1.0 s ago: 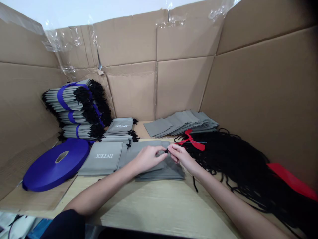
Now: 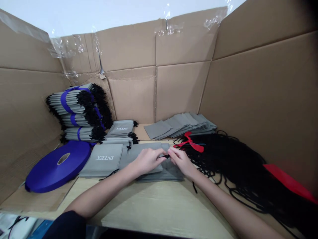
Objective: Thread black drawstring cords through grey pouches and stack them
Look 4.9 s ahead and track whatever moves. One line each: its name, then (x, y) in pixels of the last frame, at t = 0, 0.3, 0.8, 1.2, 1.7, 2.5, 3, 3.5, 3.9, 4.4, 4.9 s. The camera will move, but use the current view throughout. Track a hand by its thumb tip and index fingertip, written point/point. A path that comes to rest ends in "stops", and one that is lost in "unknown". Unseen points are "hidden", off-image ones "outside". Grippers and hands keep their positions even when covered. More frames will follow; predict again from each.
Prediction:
black drawstring cord: (166, 156) (164, 157) (167, 159) (168, 155) (170, 157) (163, 149) (163, 150) (163, 152) (164, 153) (164, 155) (163, 158)
left hand: (165, 159)/(164, 157) (165, 159)/(162, 160) (166, 158)/(164, 163) (159, 153)/(160, 158) (164, 155)/(160, 155) (158, 148)/(162, 149) (161, 149)/(160, 152) (162, 153)/(163, 154) (161, 154)/(161, 157) (162, 157)/(159, 161) (163, 160)/(161, 163)
right hand: (167, 152)/(171, 160) (165, 155)/(169, 163) (170, 155)/(172, 163) (170, 151)/(177, 159) (168, 151)/(174, 160) (179, 142)/(173, 143) (172, 147)/(165, 153) (164, 154)/(163, 154) (165, 157)/(165, 157) (166, 157)/(168, 158) (165, 158)/(165, 162)

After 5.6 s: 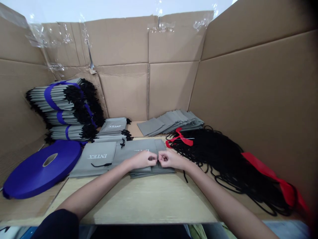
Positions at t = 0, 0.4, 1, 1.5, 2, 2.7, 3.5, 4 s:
grey INTEX pouch: (135, 164) (135, 164) (134, 163) (134, 163) (136, 161) (135, 161) (110, 175) (125, 179)
black drawstring cord: (158, 160) (158, 159) (157, 158) (156, 157) (159, 150) (160, 148) (100, 124) (163, 173)
left hand: (155, 162)/(154, 166) (155, 162)/(152, 166) (156, 159)/(154, 165) (157, 159)/(156, 162) (159, 153)/(157, 157) (160, 150)/(155, 154) (112, 116)/(117, 132) unknown
right hand: (163, 164)/(162, 164) (162, 163)/(161, 163) (158, 162)/(156, 158) (156, 159)/(158, 158) (161, 148)/(166, 154) (163, 144)/(172, 150) (164, 143)/(160, 144) (150, 159)/(155, 167)

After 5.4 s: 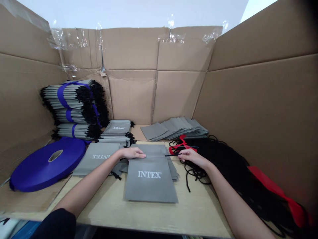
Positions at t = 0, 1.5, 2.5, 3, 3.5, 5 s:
grey INTEX pouch: (150, 178) (152, 185) (142, 184) (151, 190) stops
black drawstring cord: (171, 155) (171, 152) (167, 150) (167, 150) (163, 153) (161, 153)
left hand: (147, 156)/(140, 161) (166, 161)/(165, 150) (162, 154)/(162, 156) (166, 152)/(170, 155) (161, 154)/(163, 154) (162, 153)/(161, 158)
right hand: (178, 156)/(182, 160) (173, 149)/(169, 150) (174, 145)/(171, 147) (162, 156)/(158, 158) (163, 157)/(165, 164) (161, 158)/(163, 158)

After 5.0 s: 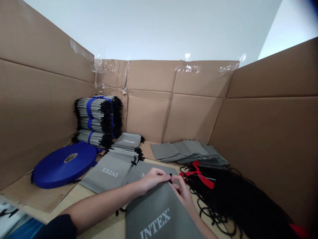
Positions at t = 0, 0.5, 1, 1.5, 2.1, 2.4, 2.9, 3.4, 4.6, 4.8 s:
grey INTEX pouch: (157, 219) (156, 225) (146, 228) (142, 229) (151, 227) (155, 227) (157, 221) (159, 225) (157, 229) (155, 227)
black drawstring cord: (170, 177) (171, 187) (169, 193) (165, 198) (166, 185) (165, 184) (165, 177) (168, 179) (169, 184) (169, 185)
left hand: (171, 177)/(169, 182) (169, 190)/(168, 185) (168, 197)/(168, 196) (165, 200)/(164, 194) (167, 190)/(164, 185) (168, 187)/(166, 190) (167, 181)/(167, 180) (169, 181)/(168, 183) (168, 184)/(169, 182) (168, 186)/(169, 185)
right hand: (170, 183)/(171, 183) (176, 189)/(170, 190) (175, 194)/(169, 197) (169, 195)/(167, 199) (167, 184)/(168, 191) (168, 183)/(168, 188) (169, 181)/(169, 180) (170, 182)/(172, 182) (172, 182)/(171, 184) (172, 183)/(171, 186)

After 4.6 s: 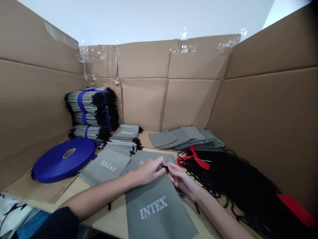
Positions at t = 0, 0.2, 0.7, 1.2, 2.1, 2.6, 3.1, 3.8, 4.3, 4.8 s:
grey INTEX pouch: (155, 208) (153, 207) (150, 206) (141, 209) (146, 201) (143, 200) (141, 204) (149, 204) (144, 211) (142, 205)
black drawstring cord: (166, 169) (166, 170) (165, 171) (164, 179) (170, 163) (168, 165) (168, 175) (169, 165) (173, 169) (170, 174)
left hand: (165, 169)/(165, 167) (164, 171)/(166, 170) (163, 171)/(167, 166) (164, 183)/(165, 172) (167, 165)/(166, 170) (167, 169)/(167, 174) (165, 177)/(167, 181) (166, 166)/(166, 172) (171, 171)/(171, 173) (169, 175)/(171, 174)
right hand: (168, 167)/(168, 169) (168, 168)/(168, 170) (165, 168)/(166, 170) (165, 177)/(167, 182) (174, 158)/(176, 167) (168, 166)/(169, 177) (165, 168)/(167, 174) (173, 160)/(178, 168) (178, 156)/(180, 170) (171, 168)/(172, 177)

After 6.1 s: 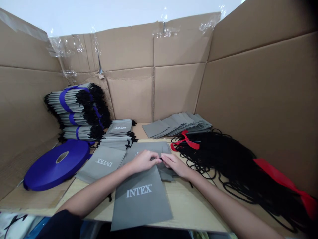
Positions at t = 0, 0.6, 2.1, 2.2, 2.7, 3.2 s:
grey INTEX pouch: (140, 194) (141, 194) (151, 198) stops
black drawstring cord: (161, 159) (161, 159) (168, 150) (167, 151) stops
left hand: (161, 160)/(159, 164) (161, 160)/(159, 163) (166, 152)/(161, 160) (165, 152)/(164, 158) (163, 154)/(162, 162) (164, 155)/(160, 162)
right hand: (162, 155)/(166, 164) (161, 154)/(164, 161) (169, 144)/(173, 152) (168, 145)/(171, 153) (166, 149)/(169, 156) (166, 147)/(170, 154)

